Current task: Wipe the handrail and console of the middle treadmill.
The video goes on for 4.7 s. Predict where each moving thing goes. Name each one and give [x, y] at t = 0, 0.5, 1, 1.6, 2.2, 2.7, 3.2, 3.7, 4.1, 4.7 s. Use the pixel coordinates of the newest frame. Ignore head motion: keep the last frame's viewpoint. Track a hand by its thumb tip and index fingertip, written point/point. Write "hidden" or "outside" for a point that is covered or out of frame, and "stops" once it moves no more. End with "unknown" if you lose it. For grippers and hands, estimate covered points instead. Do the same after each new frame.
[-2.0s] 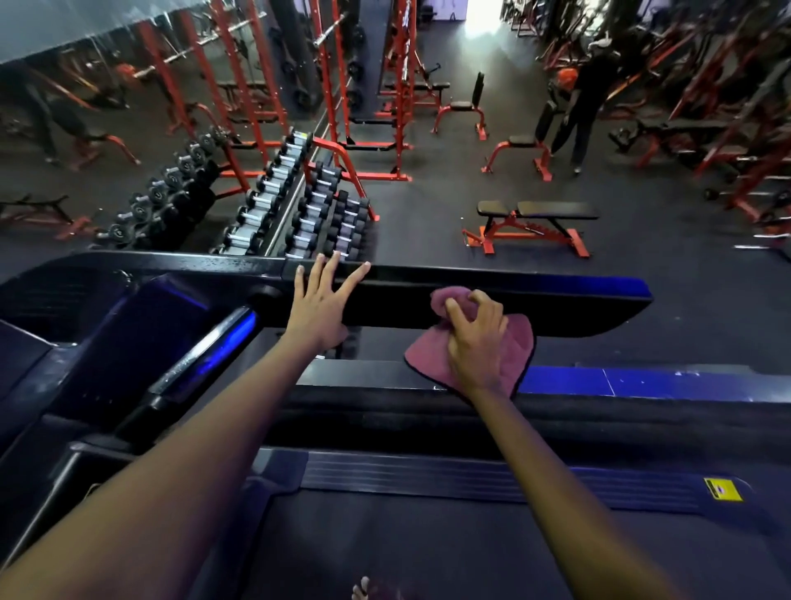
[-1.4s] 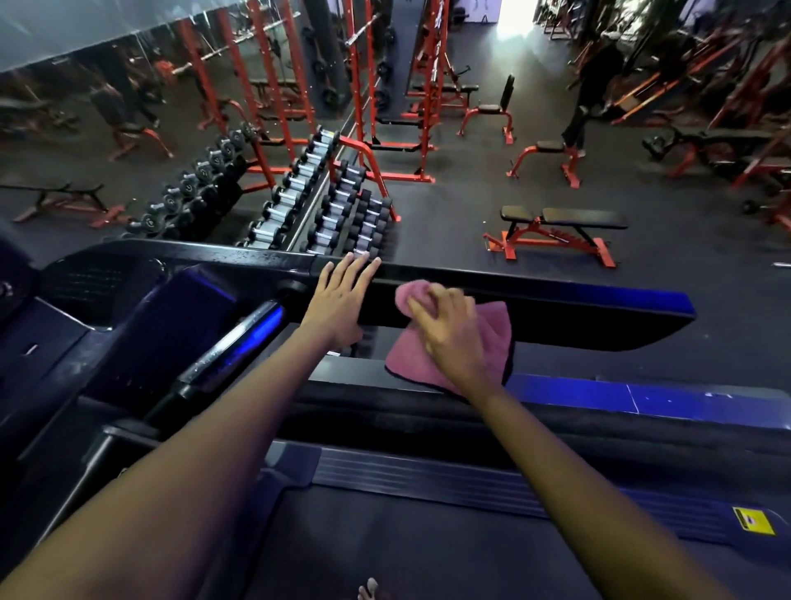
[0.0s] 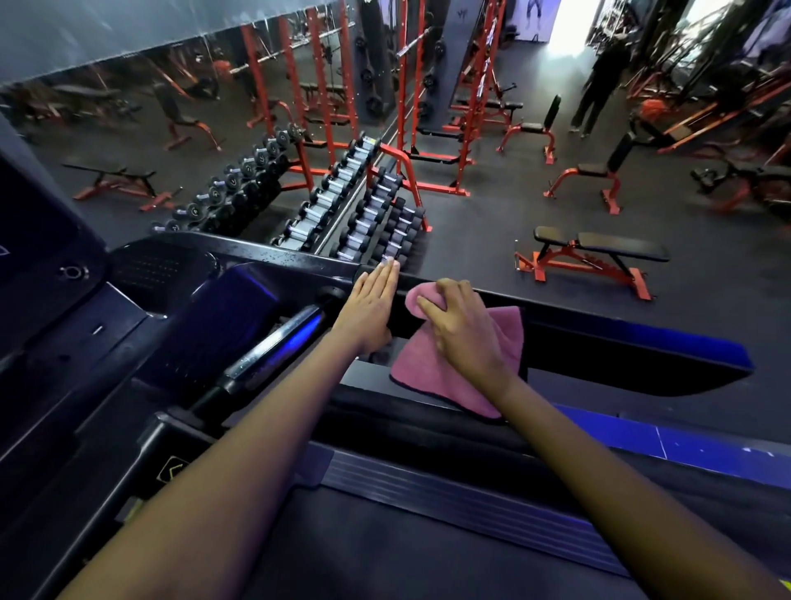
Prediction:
pink cleaning cloth: [460, 350] [456, 342] [445, 324] [459, 276] [457, 288] [430, 281] [406, 277] [395, 273] [384, 269] [365, 262]
left hand: [382, 320]/[392, 257] [385, 324]/[390, 259] [382, 319]/[373, 255] [396, 330]/[371, 267] [353, 320]/[302, 289] [354, 325]/[303, 291] [354, 356]/[300, 316] [351, 329]/[302, 320] [354, 322]/[298, 316] [348, 327]/[302, 309]
right hand: [438, 317]/[428, 298] [423, 282]/[407, 276] [404, 279]/[393, 272] [402, 263]/[385, 261] [397, 290]/[373, 281] [370, 280]/[351, 270] [348, 266]/[332, 258] [342, 266]/[322, 266] [332, 266]/[313, 268] [322, 258]/[297, 254]

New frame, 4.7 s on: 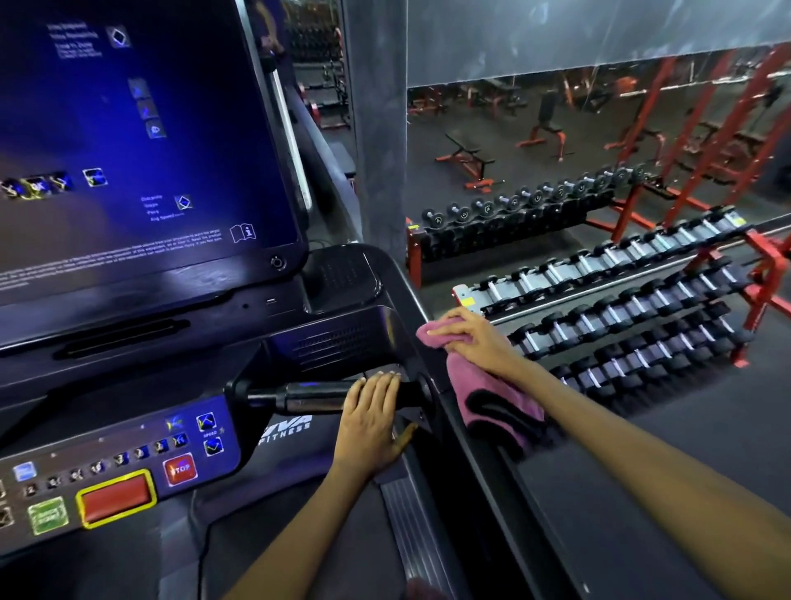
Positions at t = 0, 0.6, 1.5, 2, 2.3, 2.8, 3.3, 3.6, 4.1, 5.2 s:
pink cleaning cloth: [484, 384] [453, 359] [444, 337] [470, 390] [465, 383] [452, 365] [450, 323] [467, 346] [455, 330] [437, 308]
left hand: [415, 425]/[394, 378] [415, 417]/[393, 375] [413, 408]/[392, 374] [414, 406]/[391, 373] [416, 407]/[393, 375] [417, 406]/[391, 375] [414, 401]/[390, 373] [416, 399]/[391, 382] [337, 336]/[310, 337] [352, 345]/[295, 308]
right hand: [449, 350]/[430, 332] [420, 318]/[419, 308] [425, 305]/[423, 294] [449, 353]/[449, 337] [443, 345]/[442, 330] [429, 326]/[427, 310] [400, 292]/[396, 286] [410, 318]/[404, 310] [401, 305]/[400, 301] [394, 288]/[389, 285]

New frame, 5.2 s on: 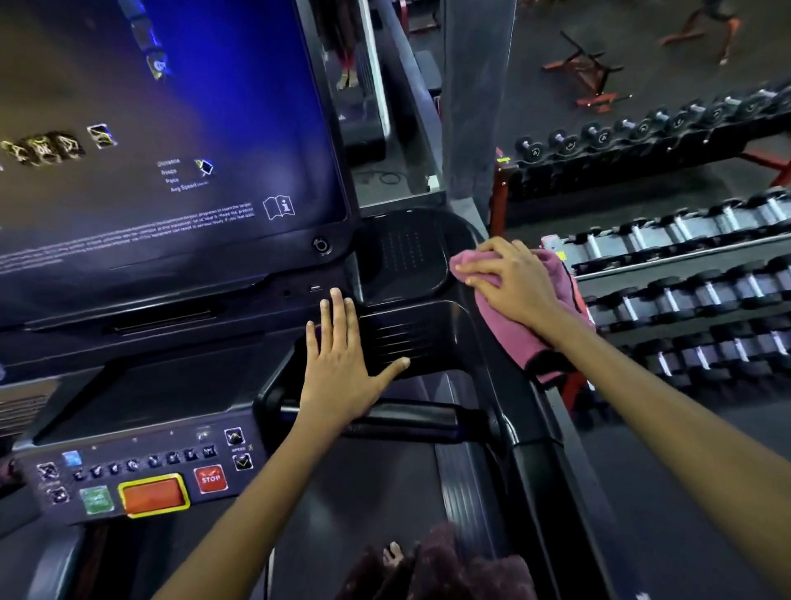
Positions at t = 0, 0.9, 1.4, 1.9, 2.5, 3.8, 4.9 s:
pink cleaning cloth: [525, 310] [537, 323] [491, 243] [464, 211] [434, 217] [475, 248] [503, 292]
right hand: [469, 278]/[464, 271] [463, 278]/[451, 280] [442, 216]/[437, 199] [401, 208]/[393, 197] [364, 231]/[360, 224] [399, 241]/[393, 229] [433, 279]/[421, 270]

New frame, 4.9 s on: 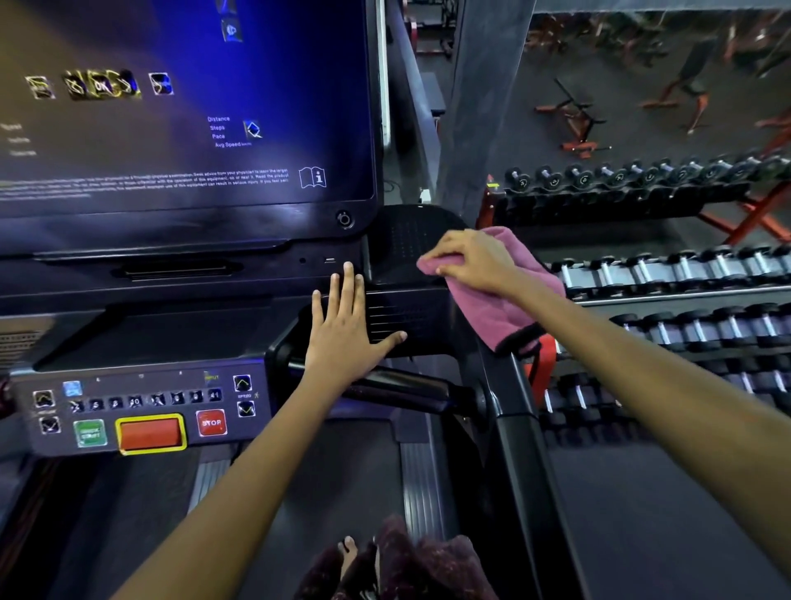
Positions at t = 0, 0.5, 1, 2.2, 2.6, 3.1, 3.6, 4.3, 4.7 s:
pink cleaning cloth: [498, 287] [489, 260] [485, 294] [499, 291] [504, 271] [474, 231] [447, 226] [484, 283] [523, 330]
right hand: [437, 267]/[426, 259] [437, 239]/[428, 230] [408, 302]/[396, 305] [435, 278]/[426, 271] [439, 237]/[441, 233] [409, 205]/[415, 199] [382, 210]/[379, 204] [426, 288]/[411, 267] [449, 321]/[454, 311]

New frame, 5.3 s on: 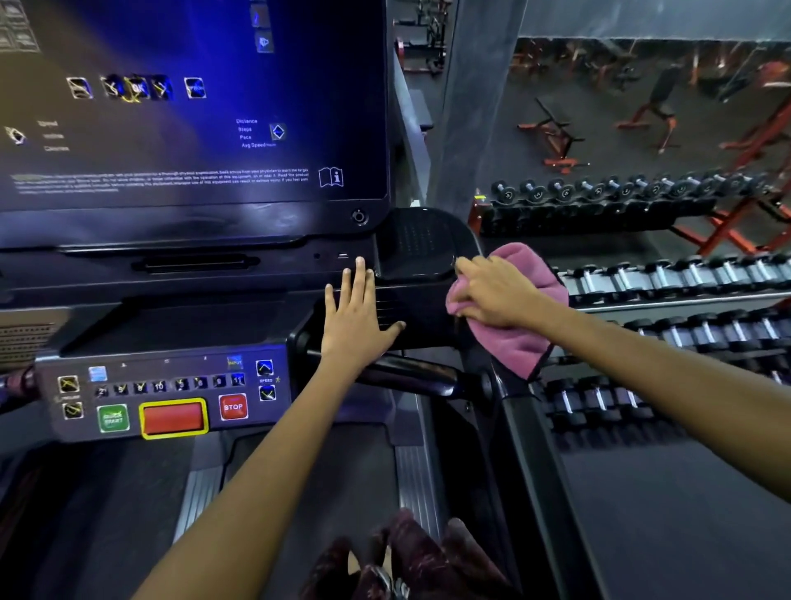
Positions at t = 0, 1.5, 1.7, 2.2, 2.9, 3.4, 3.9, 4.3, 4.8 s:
pink cleaning cloth: [513, 308] [466, 299] [472, 301] [453, 301] [477, 305] [470, 304] [440, 301] [466, 307] [458, 308]
left hand: [402, 319]/[365, 266] [352, 333]/[304, 322] [353, 335]/[309, 325] [362, 336]/[309, 320] [362, 335]/[304, 301] [361, 335]/[303, 305] [361, 341]/[308, 327] [361, 334]/[305, 311] [342, 337]/[307, 324]
right hand: [455, 312]/[458, 306] [410, 294]/[394, 291] [417, 296]/[400, 288] [391, 311]/[380, 308] [448, 311]/[443, 312] [415, 298]/[410, 302] [368, 329]/[371, 328] [410, 314]/[411, 320] [405, 336]/[411, 342]

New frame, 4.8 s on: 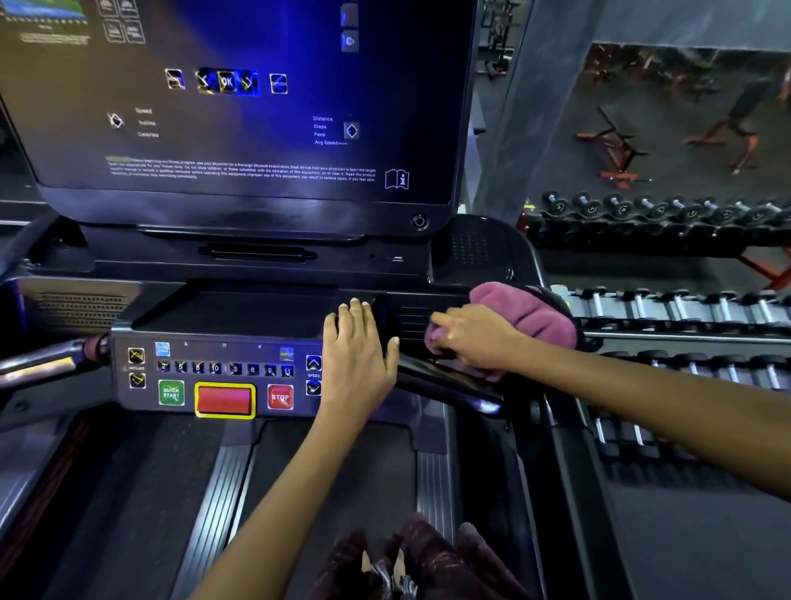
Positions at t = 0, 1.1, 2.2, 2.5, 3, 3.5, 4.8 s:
pink cleaning cloth: [510, 324] [595, 270] [609, 408] [600, 440] [540, 403] [483, 383] [505, 393]
left hand: [391, 340]/[356, 323] [385, 335]/[354, 318] [386, 336]/[355, 320] [376, 337]/[354, 322] [364, 332]/[357, 321] [359, 335]/[354, 321] [383, 383]/[383, 343]
right hand: [452, 346]/[458, 353] [553, 267]/[545, 276] [518, 382]/[509, 375] [520, 375]/[511, 365] [441, 400]/[443, 367] [409, 381]/[386, 364] [425, 376]/[401, 349]

